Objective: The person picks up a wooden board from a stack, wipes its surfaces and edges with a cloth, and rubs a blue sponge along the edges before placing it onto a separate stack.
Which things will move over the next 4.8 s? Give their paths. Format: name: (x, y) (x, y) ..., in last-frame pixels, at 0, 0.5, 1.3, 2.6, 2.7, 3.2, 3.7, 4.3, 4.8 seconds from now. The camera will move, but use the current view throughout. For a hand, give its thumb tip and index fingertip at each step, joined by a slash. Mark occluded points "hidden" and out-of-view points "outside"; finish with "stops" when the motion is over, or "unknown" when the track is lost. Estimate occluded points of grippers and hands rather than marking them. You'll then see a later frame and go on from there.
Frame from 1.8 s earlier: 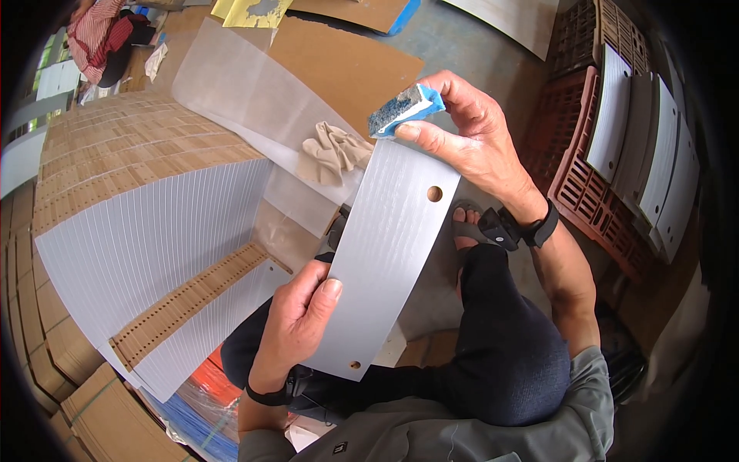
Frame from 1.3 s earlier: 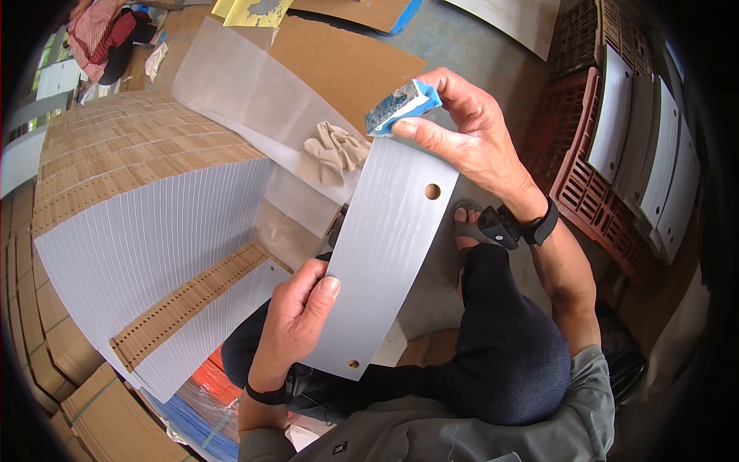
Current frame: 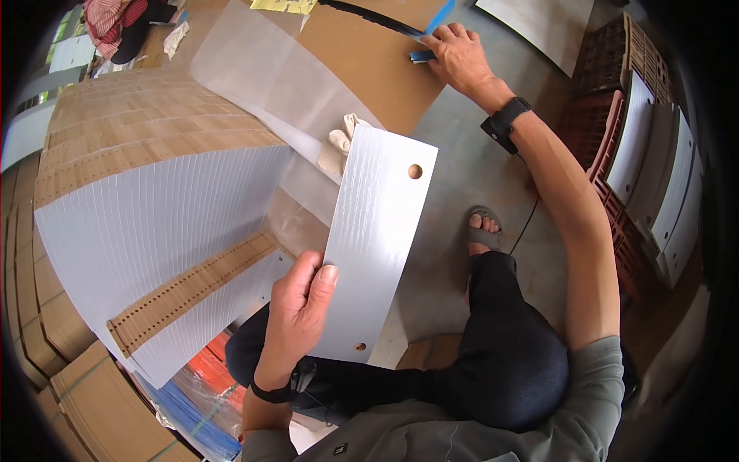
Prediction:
gray wooden board with two holes: (372, 243) (355, 257) (331, 406) (186, 451) (183, 450) (136, 375) (129, 376) stops
off-white cloth: (339, 146) (421, 114) (569, 80) (409, 339) (407, 336) (399, 334) (385, 336) (482, 412) hidden
left hand: (332, 267)/(329, 277) (320, 271)/(321, 278) (310, 340)/(319, 325) (194, 413)/(182, 385) (187, 415)/(174, 384) (137, 352)/(143, 337) (230, 381)/(240, 365) (449, 444)/(467, 418) (554, 324)/(557, 292)
right hand: (432, 57)/(426, 40) (379, 145)/(371, 128) (604, 108)/(598, 62) (420, 390)/(411, 380) (422, 389)/(413, 379) (417, 391)/(408, 379) (396, 405)/(386, 395) outside unknown

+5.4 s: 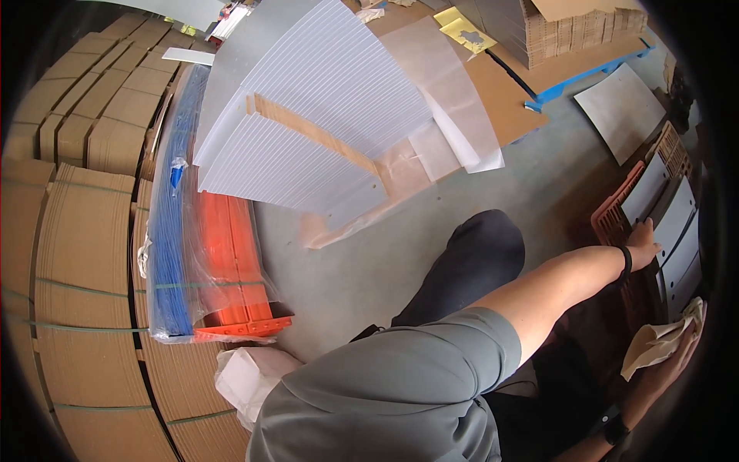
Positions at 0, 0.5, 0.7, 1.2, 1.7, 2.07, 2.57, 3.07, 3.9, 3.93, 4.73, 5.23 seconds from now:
gray wooden board with two holes: (673, 221) (671, 218) (667, 220) (613, 226) (578, 232) (576, 292) (581, 319) (580, 308) (555, 216) (553, 216) (566, 300) (553, 276)
off-white cloth: (661, 340) (662, 320) (663, 312) (596, 276) (576, 283) (600, 229) (672, 290) (629, 251) (563, 318) (565, 312) (647, 257) (653, 265)
left hand: (655, 248)/(647, 217) (648, 223)/(643, 217) (641, 236)/(638, 231) (559, 248)/(560, 231) (557, 178)/(593, 200) (560, 221)/(588, 253) (557, 243)/(582, 291) (580, 228)/(603, 272) (531, 154)/(583, 178) (532, 156)/(584, 180) (549, 221)/(587, 266) (555, 216)/(567, 227)

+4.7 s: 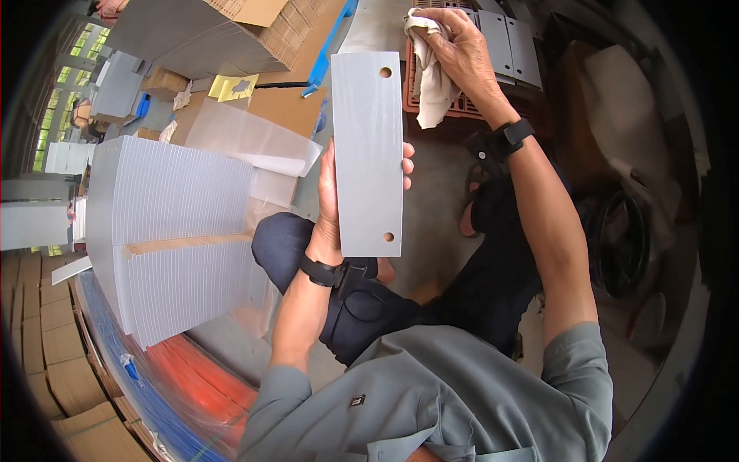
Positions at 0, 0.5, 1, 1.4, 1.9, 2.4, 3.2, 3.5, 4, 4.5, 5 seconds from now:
gray wooden board with two holes: (369, 154) (363, 156) (379, 162) (350, 146) (383, 167) (368, 161) (293, 145) (297, 142) (296, 170) (319, 214) (239, 170)
off-white cloth: (431, 72) (437, 69) (369, 105) (420, 235) (397, 94) (371, 149) (420, 238) (368, 158) (276, 240) (320, 119) (281, 131)
left hand: (330, 137)/(390, 128) (336, 131)/(363, 128) (344, 136)/(359, 145) (321, 138)/(333, 128) (352, 148)/(365, 148) (336, 141)/(344, 127) (254, 150)/(266, 135) (264, 147)/(273, 129) (269, 176)/(275, 153) (285, 197)/(294, 180) (206, 167)/(243, 141)
right hand: (423, 31)/(415, 17) (430, 32)/(427, 18) (379, 110)/(358, 96) (401, 250)/(386, 252) (389, 70)/(371, 57) (368, 139)/(343, 135) (412, 231)/(401, 230) (413, 154)/(386, 140) (319, 201)/(287, 200) (321, 88)/(305, 87) (288, 125)/(282, 117)

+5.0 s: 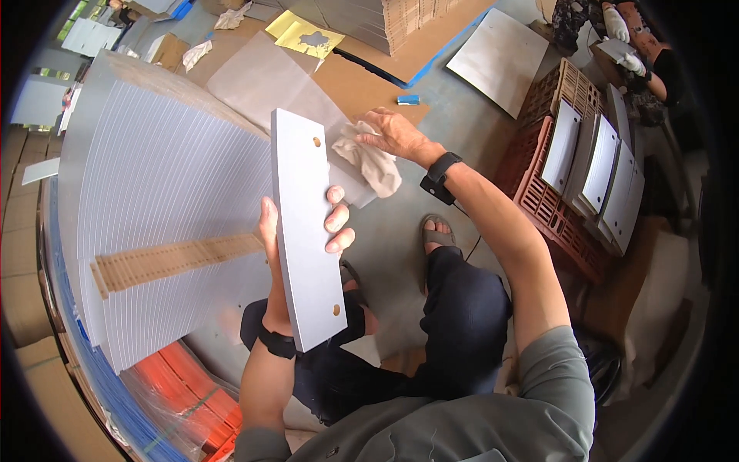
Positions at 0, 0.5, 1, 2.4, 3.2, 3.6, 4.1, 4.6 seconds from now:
gray wooden board with two holes: (307, 229) (313, 191) (332, 262) (367, 319) (380, 325) stops
blue sponge: (408, 99) (408, 97) (450, 116) (484, 210) (426, 230) (422, 222) (429, 227) (434, 226)
left hand: (251, 200)/(324, 172) (263, 176)/(339, 155) (277, 224)/(372, 216) (317, 287)/(409, 273) (341, 296)/(425, 284) (341, 297)/(425, 288) (334, 293)/(424, 288) (336, 294)/(427, 289)
right hand: (368, 136)/(362, 118) (414, 100)/(410, 93) (455, 125)/(442, 98) (472, 216)/(477, 194) (417, 233)/(414, 170) (411, 226)/(411, 167) (417, 225)/(409, 176) (423, 224)/(414, 173)

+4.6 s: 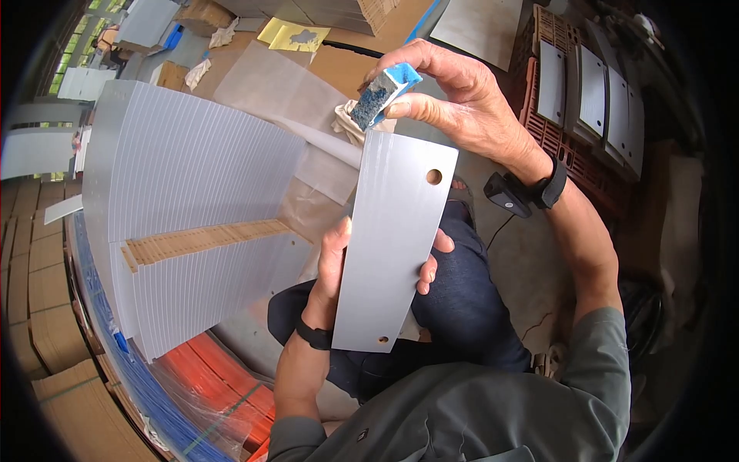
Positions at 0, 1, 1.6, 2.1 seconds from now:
blue sponge: (385, 95) (396, 99) (380, 86) (414, 81)
right hand: (392, 117)/(375, 82) (400, 120)/(385, 82) (388, 106)/(373, 70) (417, 103)/(402, 66)

